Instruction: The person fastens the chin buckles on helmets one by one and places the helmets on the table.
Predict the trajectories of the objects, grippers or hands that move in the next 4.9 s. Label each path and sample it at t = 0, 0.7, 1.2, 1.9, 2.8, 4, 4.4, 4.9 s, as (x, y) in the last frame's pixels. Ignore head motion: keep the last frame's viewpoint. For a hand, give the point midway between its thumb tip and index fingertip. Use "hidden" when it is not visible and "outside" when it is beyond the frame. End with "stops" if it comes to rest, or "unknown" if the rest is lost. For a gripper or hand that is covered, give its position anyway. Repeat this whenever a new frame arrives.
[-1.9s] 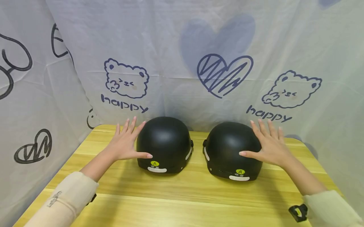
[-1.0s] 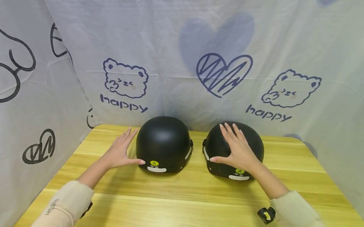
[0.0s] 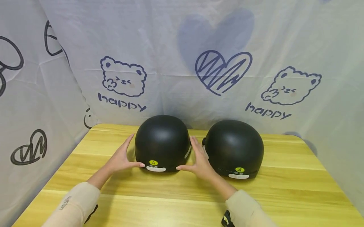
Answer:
left hand: (140, 146) (140, 146) (142, 147) (142, 148) (140, 152) (137, 154) (136, 150) (134, 139)

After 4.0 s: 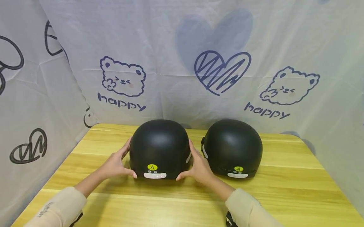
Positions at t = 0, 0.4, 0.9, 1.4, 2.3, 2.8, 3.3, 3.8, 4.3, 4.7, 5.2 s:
black helmet with chin strap: (160, 149) (160, 145) (159, 138) (159, 132) (161, 133) (159, 139) (158, 138) (158, 141) stops
left hand: (136, 153) (135, 149) (133, 139) (130, 130) (132, 125) (131, 126) (130, 126) (130, 127) (133, 132) (134, 136) (135, 135)
right hand: (182, 155) (182, 151) (184, 143) (184, 135) (188, 126) (186, 131) (184, 134) stops

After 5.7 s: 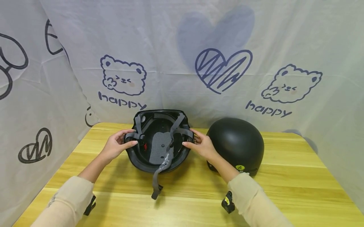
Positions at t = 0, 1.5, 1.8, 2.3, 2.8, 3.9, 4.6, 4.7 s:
left hand: (137, 135) (140, 124) (143, 128) (141, 133) (144, 134) (141, 138) stops
right hand: (186, 134) (166, 166) (159, 182) (156, 186) (155, 187) (149, 190) stops

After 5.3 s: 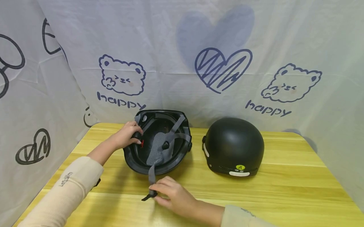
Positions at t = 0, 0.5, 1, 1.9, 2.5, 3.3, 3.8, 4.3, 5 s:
left hand: (143, 138) (142, 136) (140, 133) (141, 128) (144, 121) (145, 121) (146, 123) (148, 126) (149, 127)
right hand: (152, 188) (152, 187) (152, 181) (155, 164) (157, 149) (161, 135) (161, 129) stops

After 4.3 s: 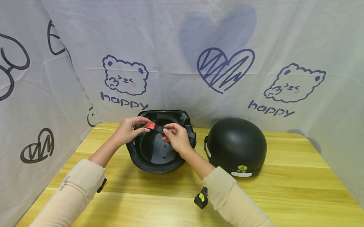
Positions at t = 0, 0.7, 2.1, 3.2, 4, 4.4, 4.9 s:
left hand: (151, 126) (151, 127) (154, 130) (156, 133) (154, 132) (151, 129) (139, 125)
right hand: (163, 128) (163, 128) (162, 133) (161, 134) (176, 122) (181, 120) (184, 116)

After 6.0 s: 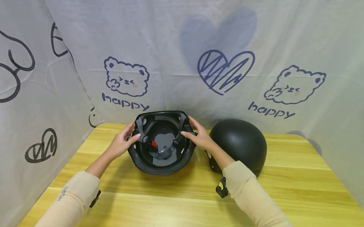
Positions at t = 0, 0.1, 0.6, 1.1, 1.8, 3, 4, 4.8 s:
black helmet with chin strap: (162, 143) (162, 143) (162, 143) (161, 142) (161, 144) (165, 141) (163, 133) (165, 127)
left hand: (138, 127) (139, 126) (139, 121) (139, 121) (138, 123) (141, 119) (138, 117) (141, 120)
right hand: (185, 123) (185, 124) (188, 123) (190, 129) (186, 131) (188, 120) (188, 118) (189, 121)

